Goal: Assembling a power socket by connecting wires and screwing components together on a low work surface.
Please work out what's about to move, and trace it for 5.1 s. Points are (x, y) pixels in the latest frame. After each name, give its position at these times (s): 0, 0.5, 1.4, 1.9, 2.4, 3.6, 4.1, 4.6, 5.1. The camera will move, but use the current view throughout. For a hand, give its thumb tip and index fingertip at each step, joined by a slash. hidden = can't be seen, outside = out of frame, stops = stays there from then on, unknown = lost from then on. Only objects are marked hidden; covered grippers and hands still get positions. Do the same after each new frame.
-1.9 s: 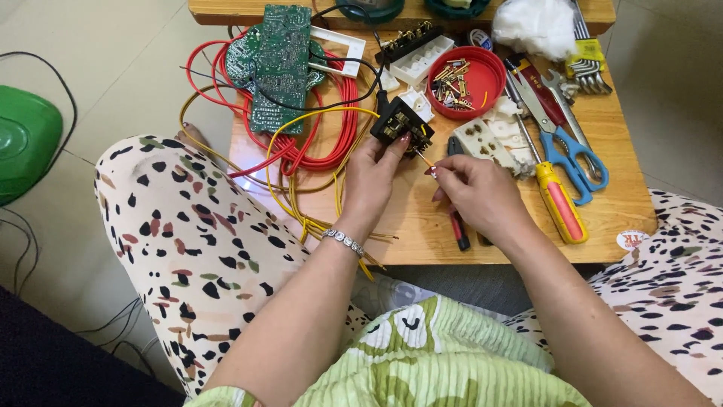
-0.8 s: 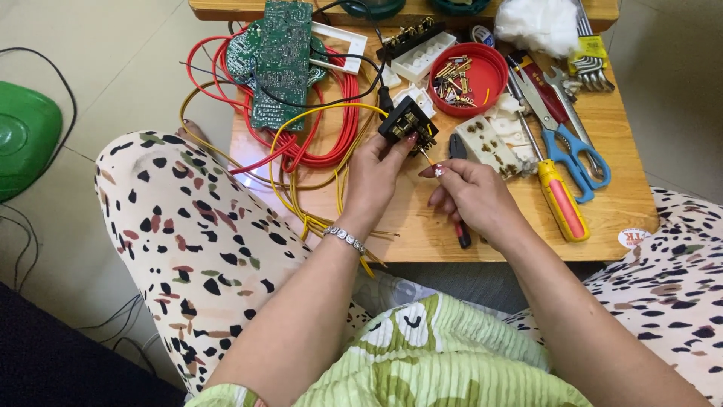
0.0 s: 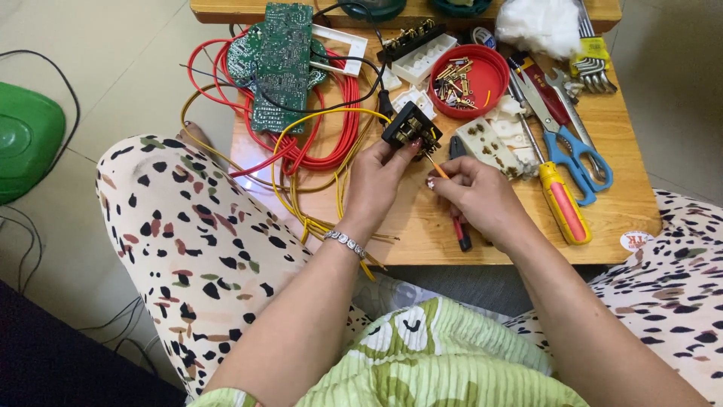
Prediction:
left hand: (415, 148)/(416, 146) (411, 147)/(413, 148) (418, 150)/(417, 155) (418, 156)/(419, 155) (423, 155)/(423, 152) (401, 138)/(405, 135) (403, 141)/(409, 137) stops
right hand: (434, 186)/(437, 178) (445, 175)/(436, 177) (440, 183)/(439, 180) (445, 179)/(438, 179) (449, 176)/(435, 181) (436, 173)/(434, 167) stops

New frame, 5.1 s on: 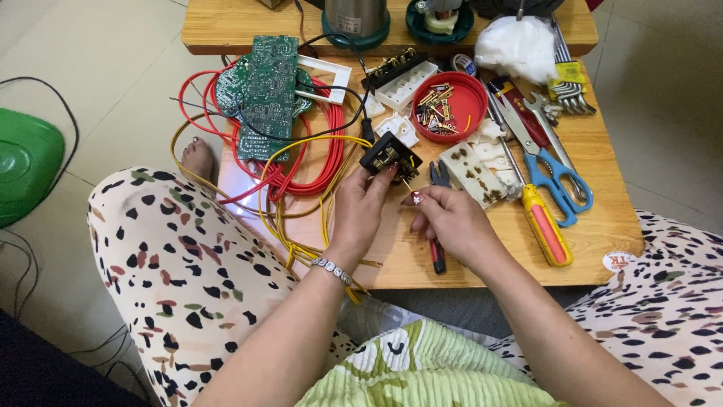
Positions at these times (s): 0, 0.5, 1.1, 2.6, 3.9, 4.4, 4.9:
black socket base: (391, 156) (391, 154) (392, 156) (392, 159) (378, 155) (377, 152) (380, 158)
small orange tester screwdriver: (417, 198) (442, 231) (437, 231) (437, 230) (436, 222) (428, 207) (420, 198)
left hand: (391, 173)/(395, 171) (392, 171)/(396, 172) (392, 171)/(396, 171) (388, 170)/(391, 175) (372, 164)/(380, 169) (368, 159)/(379, 164) (360, 155)/(376, 158)
right hand: (422, 200)/(411, 204) (425, 196)/(408, 203) (417, 198)/(405, 201) (415, 199)/(398, 205) (427, 197)/(420, 188) (418, 182)/(432, 169) (428, 166)/(430, 152)

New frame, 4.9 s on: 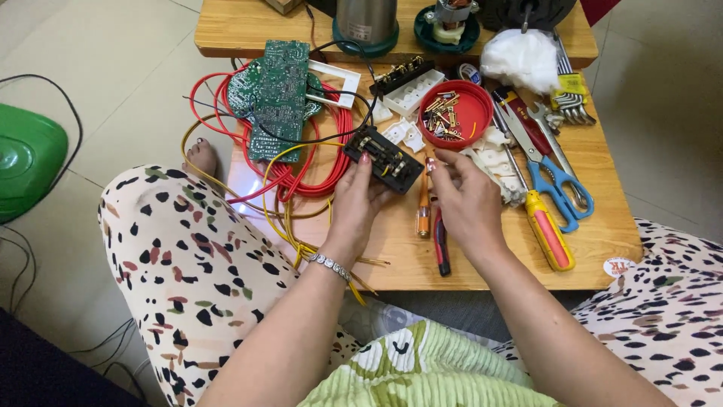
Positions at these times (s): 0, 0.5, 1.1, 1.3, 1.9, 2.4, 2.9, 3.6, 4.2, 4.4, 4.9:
black socket base: (383, 159) (393, 162) (404, 157) (405, 157) (402, 160) (404, 158) (409, 147) (436, 158) (409, 164) (406, 168) (400, 172)
small orange tester screwdriver: (425, 198) (421, 228) stops
left hand: (364, 156)/(379, 160) (375, 157)/(388, 160) (380, 171)/(389, 155) (392, 178)/(397, 155) (387, 175)/(384, 154) (375, 156)/(383, 166) (410, 180)/(396, 169) (429, 221)/(423, 179) (387, 163)/(396, 156) (386, 165)/(397, 160) (378, 163)/(387, 160)
right hand: (431, 168)/(434, 155) (430, 171)/(420, 181) (436, 174)/(426, 181) (436, 171)/(425, 179) (436, 168)/(422, 168) (453, 153)/(444, 153) (428, 159)/(431, 159) (417, 164)/(434, 164) (401, 196)/(425, 147) (399, 203)/(424, 152) (460, 186)/(500, 167)

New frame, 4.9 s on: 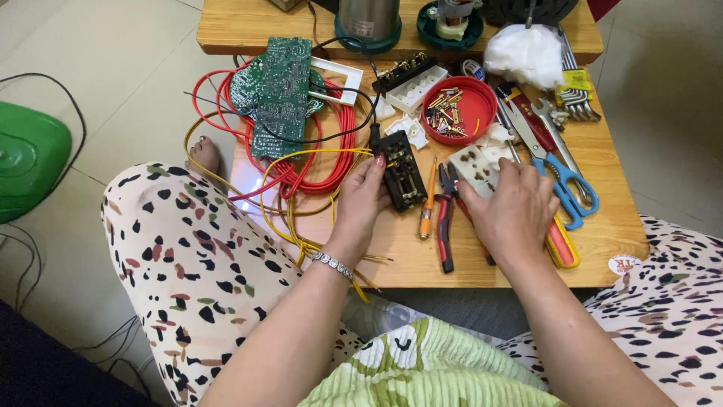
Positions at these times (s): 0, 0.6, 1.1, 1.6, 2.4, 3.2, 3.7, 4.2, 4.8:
black socket base: (401, 170) (396, 167) (400, 167) (391, 180) (391, 188) (381, 177) (393, 177) (384, 168) (373, 156)
white socket cover: (477, 168) (477, 169) (482, 161) (401, 160) (397, 167) (387, 160) (373, 151) (380, 153) (392, 163)
left hand: (379, 160)/(388, 158) (375, 157)/(385, 158) (381, 157)/(388, 154) (378, 159)/(385, 154) (382, 154)/(388, 158) (377, 147)/(381, 149) (343, 140)/(365, 140) (362, 140)/(373, 141) (383, 148)/(382, 154)
right hand: (462, 182)/(502, 163) (468, 186)/(502, 168) (473, 174)/(509, 164) (401, 175)/(431, 160) (393, 180)/(427, 163) (415, 165)/(420, 160) (443, 155)/(411, 156) (413, 169)/(410, 158) (406, 170)/(412, 153)

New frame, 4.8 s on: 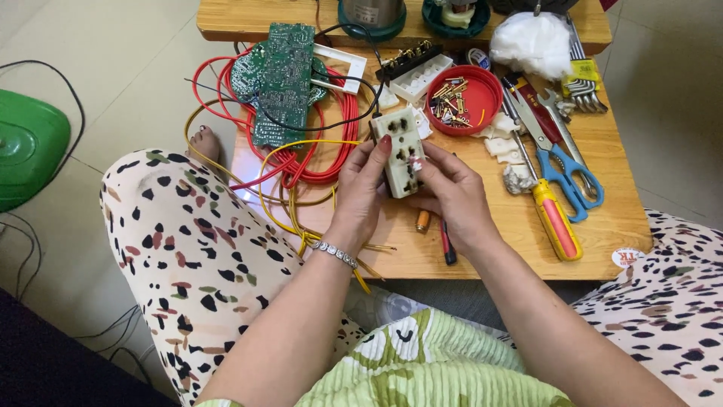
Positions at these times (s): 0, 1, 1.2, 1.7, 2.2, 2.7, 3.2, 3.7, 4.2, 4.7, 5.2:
black socket base: (377, 147) (386, 165) (386, 166) (383, 164) (383, 164) hidden hidden hidden (395, 141) hidden hidden
white socket cover: (399, 151) (405, 149) (404, 148) (401, 148) (401, 149) (393, 150) (396, 152) (395, 149) (413, 134) (399, 128) (393, 126)
left hand: (387, 139)/(386, 145) (377, 141)/(384, 143) (376, 142)/(382, 142) (377, 141)/(381, 142) (381, 140)/(385, 142) (390, 141)/(382, 140) (389, 143)/(386, 140) (386, 138)/(381, 133) (386, 141)/(388, 127) (391, 142)/(378, 128) (390, 139)/(373, 126)
right hand: (411, 161)/(417, 144) (399, 180)/(421, 154) (394, 183)/(418, 155) (389, 184)/(416, 152) (389, 182)/(420, 152) (405, 161)/(416, 151) (415, 155)/(412, 157) (408, 161)/(411, 157) (434, 142)/(425, 157) (447, 137)/(422, 141) (426, 143)/(408, 148)

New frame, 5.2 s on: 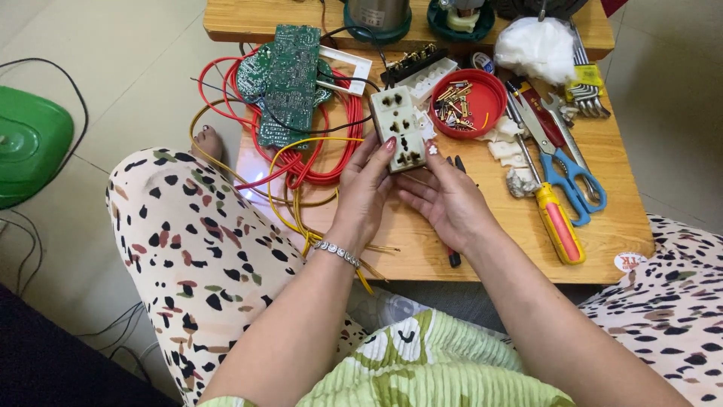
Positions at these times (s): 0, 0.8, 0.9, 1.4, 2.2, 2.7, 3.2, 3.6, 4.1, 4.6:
white socket cover: (398, 129) (394, 137) (394, 138) (398, 145) (403, 145) (407, 147) (407, 148) (408, 146) (402, 145) (407, 148)
red lid holding screws: (468, 103) (468, 103) (468, 103) (468, 103) (475, 123) (467, 114) stops
left hand: (394, 142)/(377, 129) (401, 146)/(381, 129) (402, 148)/(380, 129) (406, 152)/(382, 136) (410, 154)/(386, 138) (412, 156)/(390, 139) (410, 155)/(389, 142) (414, 153)/(391, 140) (410, 153)/(386, 137) (416, 159)/(394, 136)
right hand: (430, 146)/(412, 151) (420, 163)/(409, 159) (419, 163)/(408, 160) (444, 153)/(447, 139) (495, 162)/(486, 150) (452, 137)/(452, 134) (446, 136)/(451, 137) (456, 139)/(464, 137) (444, 155)/(447, 145) (432, 158)/(429, 147)

